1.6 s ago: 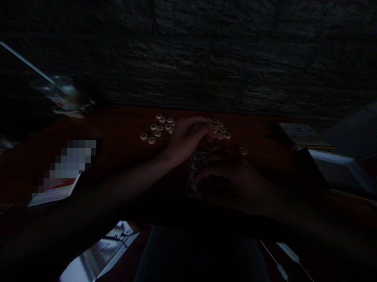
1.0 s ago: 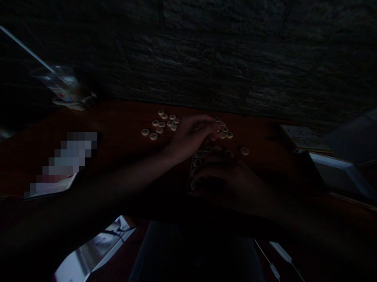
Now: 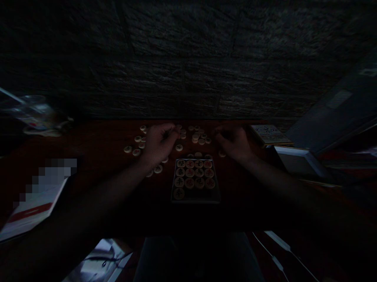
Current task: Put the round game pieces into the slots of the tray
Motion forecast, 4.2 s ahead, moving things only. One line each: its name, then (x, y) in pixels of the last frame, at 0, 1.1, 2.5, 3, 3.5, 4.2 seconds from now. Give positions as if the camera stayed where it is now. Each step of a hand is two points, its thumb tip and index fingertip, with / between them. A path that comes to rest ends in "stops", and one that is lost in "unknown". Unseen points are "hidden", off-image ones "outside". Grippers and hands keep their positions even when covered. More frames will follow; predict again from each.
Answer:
left hand: (178, 130)/(178, 140) (178, 132)/(175, 141) (187, 148)/(191, 146) (181, 140)/(188, 139) (176, 135)/(183, 136) (183, 137)/(189, 137)
right hand: (216, 133)/(211, 134) (213, 133)/(209, 134) (203, 148)/(199, 143) (211, 136)/(206, 135) (214, 139)/(212, 142) (207, 145)/(208, 141)

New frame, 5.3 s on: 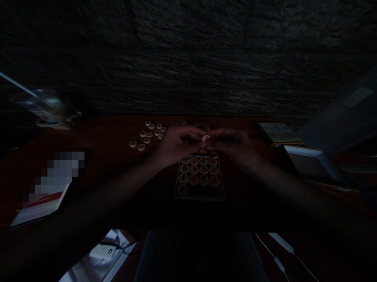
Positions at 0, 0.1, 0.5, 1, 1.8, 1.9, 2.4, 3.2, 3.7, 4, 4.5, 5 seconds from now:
left hand: (207, 145)/(207, 136) (208, 144)/(208, 137) (206, 139)/(207, 137) (210, 148)/(210, 140) (210, 139)/(209, 137) (211, 142)/(210, 137) (214, 149)/(212, 139) (208, 138)/(206, 132) (211, 144)/(206, 132) (211, 142)/(207, 133) (213, 147)/(210, 136) (210, 138)/(207, 135)

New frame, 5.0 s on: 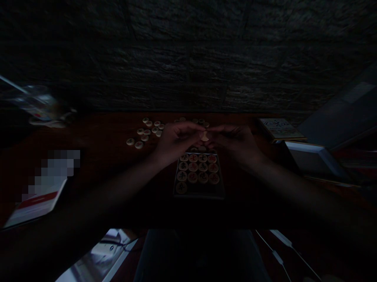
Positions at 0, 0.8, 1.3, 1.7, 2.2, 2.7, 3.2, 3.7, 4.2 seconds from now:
round wooden chess piece: (204, 136) (208, 136) (204, 137) (206, 133) (205, 135) (204, 140) (193, 186) stops
left hand: (209, 135)/(206, 132) (211, 144)/(210, 135) (208, 136)/(205, 133) (208, 134)/(206, 130) (208, 136)/(206, 128) (208, 132)/(204, 132) (196, 121)/(198, 130) (198, 124)/(201, 132) (196, 124)/(200, 131)
right hand: (205, 135)/(205, 133) (204, 139)/(208, 135) (205, 138)/(204, 132) (205, 140)/(206, 131) (203, 144)/(203, 132) (200, 150)/(201, 140) (192, 191)/(194, 182) (194, 195)/(193, 187) (193, 196)/(193, 187)

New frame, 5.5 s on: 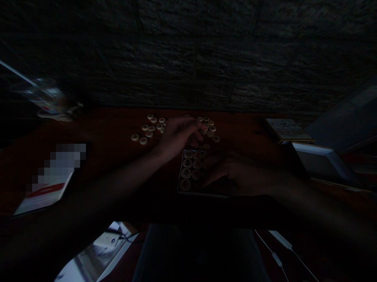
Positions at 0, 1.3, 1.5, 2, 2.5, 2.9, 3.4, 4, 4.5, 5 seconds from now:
round wooden chess piece: hidden hidden hidden hidden hidden (178, 132) (178, 132) (178, 131) (176, 108) hidden
left hand: (203, 121)/(206, 129) (203, 123)/(206, 130) (203, 123)/(206, 130) (203, 123)/(206, 130) (193, 114)/(198, 120) (178, 110)/(181, 113) (172, 118)/(172, 120) (179, 134)/(178, 134) (179, 110)/(177, 108) unknown
right hand: (208, 186)/(198, 195) (205, 185)/(196, 196) (204, 186)/(197, 195) (206, 186)/(197, 198) (208, 170)/(201, 175) (224, 129)/(220, 130) (224, 127)/(219, 128) (223, 127)/(218, 128) (220, 129)/(214, 130) (221, 129)/(215, 127)

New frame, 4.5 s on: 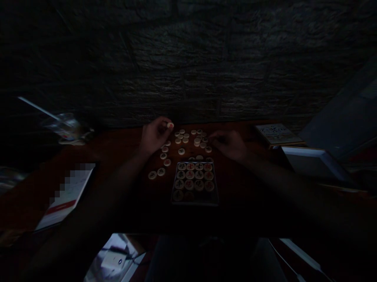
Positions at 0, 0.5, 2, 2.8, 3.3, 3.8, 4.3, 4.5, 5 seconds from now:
round wooden chess piece: (170, 125) hidden (195, 150) (195, 149) (194, 149) (196, 149) (193, 148) (193, 149) (195, 150)
right hand: (212, 140)/(207, 141) (213, 140)/(208, 138) (192, 150)/(194, 154) (190, 156)/(194, 154) (192, 151)/(194, 155) (189, 156)/(194, 153) (191, 150)/(192, 152) (191, 154)/(192, 153) (190, 155)/(194, 155)

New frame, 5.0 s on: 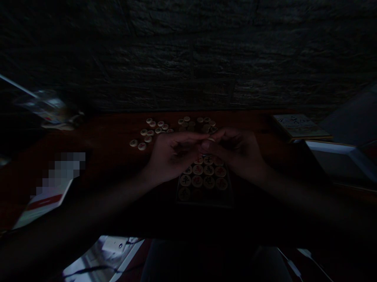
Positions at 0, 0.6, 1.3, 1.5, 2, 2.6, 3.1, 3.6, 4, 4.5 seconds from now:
left hand: (206, 148)/(212, 139) (209, 142)/(209, 134) (210, 140)/(205, 136) (209, 140)/(205, 136) (209, 141)/(209, 136) (209, 143)/(208, 132) (211, 144)/(209, 133) (211, 145)/(210, 136) (207, 138)/(208, 133) (212, 149)/(211, 140)
right hand: (203, 147)/(206, 147) (206, 140)/(204, 145) (204, 150)/(206, 138) (205, 150)/(205, 137) (207, 153)/(204, 135) (208, 144)/(206, 133) (206, 142)/(206, 137) (206, 143)/(205, 141) (206, 148)/(204, 139) (205, 145)/(205, 144)

